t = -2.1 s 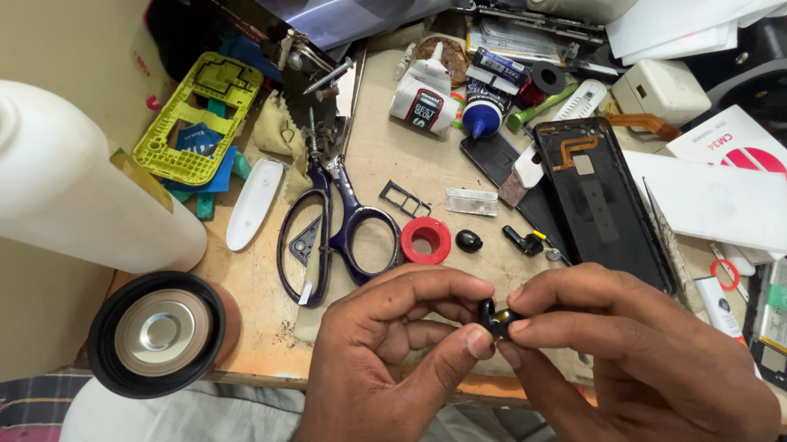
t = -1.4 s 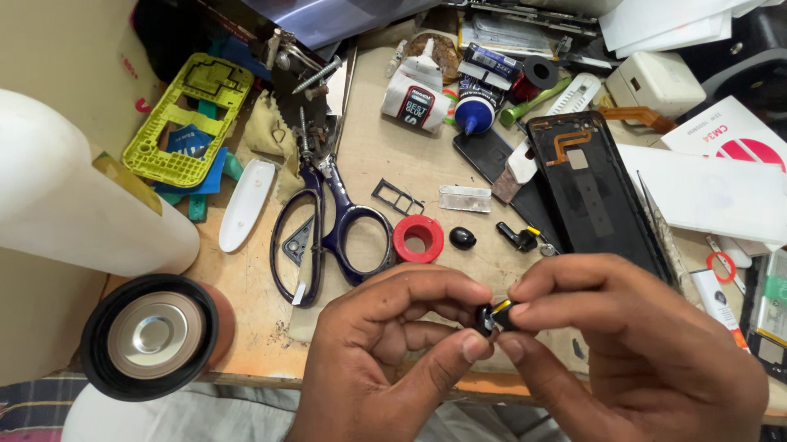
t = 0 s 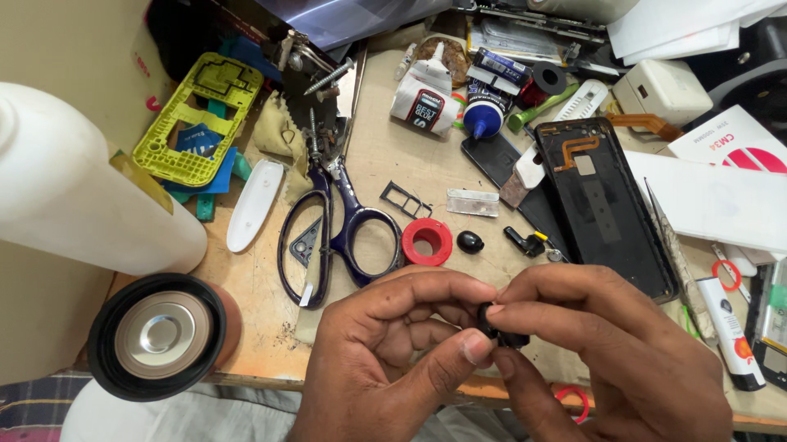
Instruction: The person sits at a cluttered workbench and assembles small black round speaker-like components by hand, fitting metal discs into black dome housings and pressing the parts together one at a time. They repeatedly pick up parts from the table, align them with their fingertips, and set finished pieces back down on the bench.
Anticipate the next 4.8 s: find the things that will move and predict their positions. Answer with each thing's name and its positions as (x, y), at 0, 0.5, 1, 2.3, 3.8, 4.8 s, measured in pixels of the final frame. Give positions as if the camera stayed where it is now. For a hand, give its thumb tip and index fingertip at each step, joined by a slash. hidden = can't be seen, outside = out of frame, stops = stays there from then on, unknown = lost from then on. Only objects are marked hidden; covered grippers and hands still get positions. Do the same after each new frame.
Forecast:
black earbud body with wired metal speaker disc: (513, 338) (515, 339) (524, 335) (532, 344) hidden hidden
black dome housing with nozzle: (486, 319) (486, 326) (490, 326) (494, 337) (496, 343) (486, 338)
left hand: (479, 340)/(489, 296) (482, 346)/(486, 302) (482, 348)/(491, 306) (487, 358)/(498, 313) (487, 362)/(500, 317) (480, 356)/(491, 315)
right hand: (500, 361)/(496, 313) (495, 350)/(498, 317) (510, 348)/(506, 315) (512, 363)/(514, 326) (512, 358)/(516, 330) (501, 370)/(497, 330)

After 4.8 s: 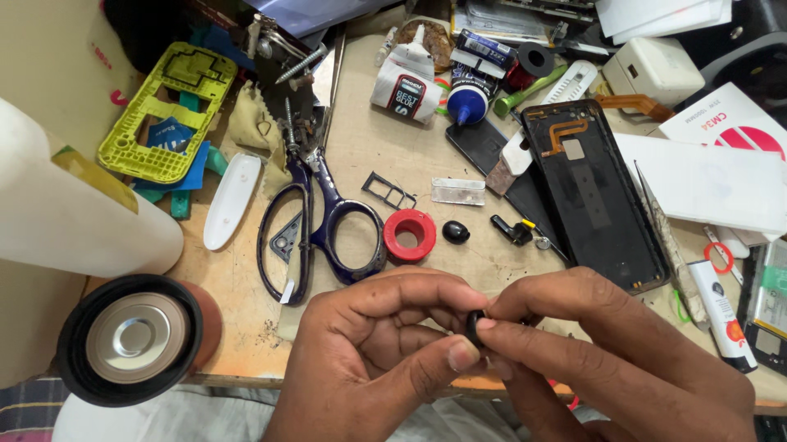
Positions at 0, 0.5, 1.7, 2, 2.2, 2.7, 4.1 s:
black earbud body with wired metal speaker disc: hidden hidden (485, 331) (488, 323) (487, 322) (503, 308) (497, 304)
black dome housing with nozzle: (475, 328) (473, 328) (464, 315) (464, 315) (463, 313) (472, 306) (476, 310)
left hand: (468, 347)/(480, 305) (464, 345)/(474, 304) (448, 337)/(457, 287) (448, 339)/(454, 285) (448, 337)/(455, 287) (459, 333)/(459, 280) (472, 336)/(472, 282)
right hand: (491, 360)/(485, 320) (493, 361)/(486, 326) (486, 361)/(485, 312) (497, 364)/(521, 303) (487, 359)/(527, 326) (522, 328)/(523, 289) (509, 323)/(508, 284)

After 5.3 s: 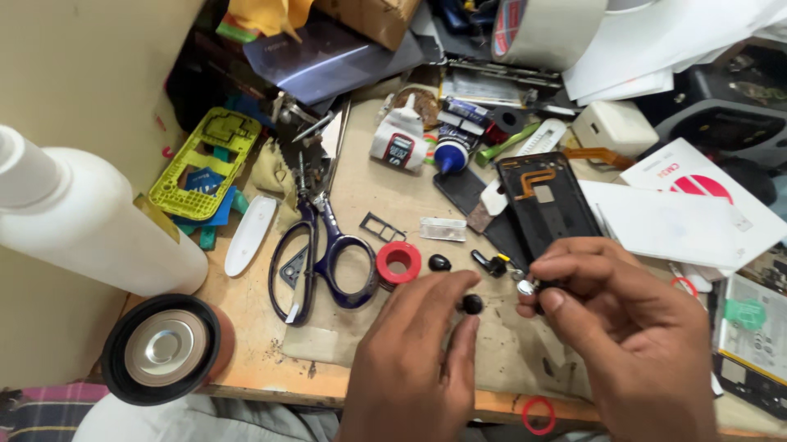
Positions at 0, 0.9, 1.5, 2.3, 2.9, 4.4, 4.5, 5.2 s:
black earbud body with wired metal speaker disc: (537, 287) (533, 266) (507, 298) (500, 319) (504, 324) (517, 345) (517, 346) hidden
glossy black dome housing: (439, 263) (458, 283) (470, 296) (475, 320) (476, 326) (484, 340) (484, 341) (477, 343)
left hand: (466, 325)/(461, 274) (397, 264)/(410, 252) (448, 309)/(453, 275) (471, 342)/(480, 295) (468, 342)/(484, 306) (481, 359)/(474, 295) (483, 359)/(476, 295) (471, 363)/(470, 322)
right hand: (547, 298)/(539, 272) (531, 282)/(533, 252) (514, 316)/(510, 287) (495, 333)/(496, 304) (495, 337)/(495, 309) (509, 350)/(506, 336) (510, 355)/(506, 337) (503, 360)/(491, 338)

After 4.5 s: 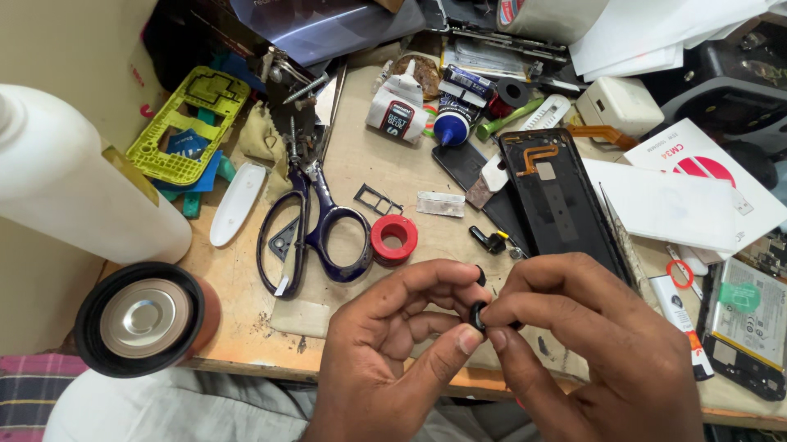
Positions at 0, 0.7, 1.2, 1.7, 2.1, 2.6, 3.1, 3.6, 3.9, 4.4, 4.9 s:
black earbud body with wired metal speaker disc: (510, 323) hidden hidden hidden (494, 328) (495, 329) (497, 335) (499, 339) (500, 344) hidden hidden
glossy black dome housing: (478, 316) (471, 319) (476, 332) (477, 334) (470, 332) (472, 338) (470, 345) (469, 351) (472, 354) (459, 340) (469, 339)
left hand: (475, 335)/(470, 272) (464, 339)/(464, 299) (466, 349)/(467, 310) (466, 350)/(469, 312) (466, 350)/(463, 312) (464, 359)/(459, 326) (461, 366)/(456, 331) (461, 370)/(451, 335) (464, 372)/(458, 340) (452, 355)/(452, 325) (458, 356)/(459, 323)
right hand: (502, 332)/(500, 314) (495, 337)/(485, 314) (502, 354)/(490, 325) (504, 357)/(489, 328) (499, 367)/(481, 339) (496, 367)/(488, 338) (504, 370)/(484, 342) (508, 388)/(484, 355) (511, 397)/(482, 361) (476, 355)/(479, 337) (488, 357)/(488, 331)

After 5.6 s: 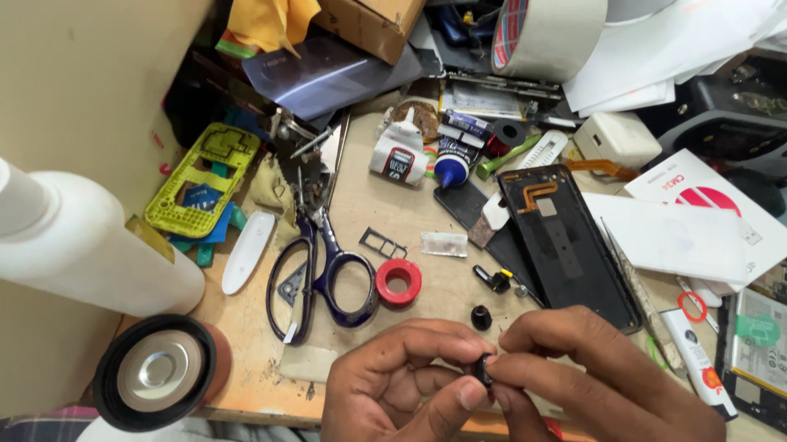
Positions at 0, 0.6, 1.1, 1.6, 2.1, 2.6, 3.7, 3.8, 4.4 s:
black earbud body with wired metal speaker disc: hidden (516, 378) hidden hidden hidden hidden (518, 396) (519, 397) (501, 367)
glossy black dome housing: (483, 370) (487, 374) (485, 372) (485, 373) (485, 375) (481, 369) (485, 387) (485, 388) (477, 384)
left hand: (471, 387)/(471, 351) (473, 392)/(470, 348) (477, 393)/(473, 347) (476, 391)/(478, 349) (471, 387)/(477, 346) (470, 387)/(471, 346) (476, 409)/(472, 362) (479, 411)/(472, 363) (481, 402)/(469, 361)
right hand: (495, 384)/(494, 355) (496, 394)/(510, 342) (497, 390)/(503, 370) (500, 388)/(503, 369) (507, 396)/(504, 374) (502, 397)/(487, 367) (509, 430)/(495, 386) (514, 433)/(495, 393) (493, 412)/(489, 379)

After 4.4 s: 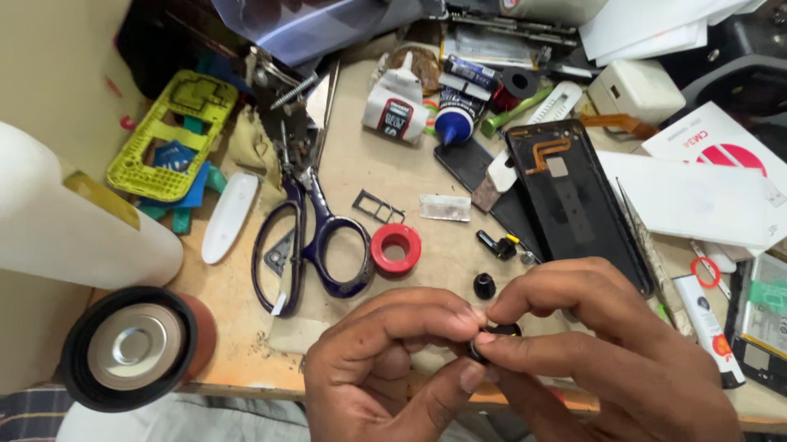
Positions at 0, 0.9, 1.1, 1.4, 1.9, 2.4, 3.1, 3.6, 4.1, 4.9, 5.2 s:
black earbud body with wired metal speaker disc: (503, 331) (498, 326) (514, 326) (516, 328) (524, 333) (514, 308) (492, 297) (486, 243) (485, 241) (470, 256) (460, 255)
glossy black dome housing: (477, 349) (473, 329) (476, 331) (479, 331) (466, 335) (451, 333) hidden hidden hidden hidden hidden
left hand: (481, 367)/(470, 326) (471, 351)/(452, 306) (475, 353)/(459, 311) (477, 353)/(461, 311) (459, 349)/(457, 307) (487, 353)/(469, 312) (466, 323)/(457, 279) outside outside (434, 316)/(434, 304) (454, 269)/(445, 251)
right hand: (493, 376)/(491, 344) (508, 355)/(518, 315) (520, 353)/(525, 312) (531, 353)/(528, 301) (546, 343)/(535, 310) (544, 316)/(512, 282) (517, 301)/(501, 261) (506, 246)/(487, 216) (504, 243)/(487, 218) (483, 273)/(488, 247) (471, 271)/(469, 246)

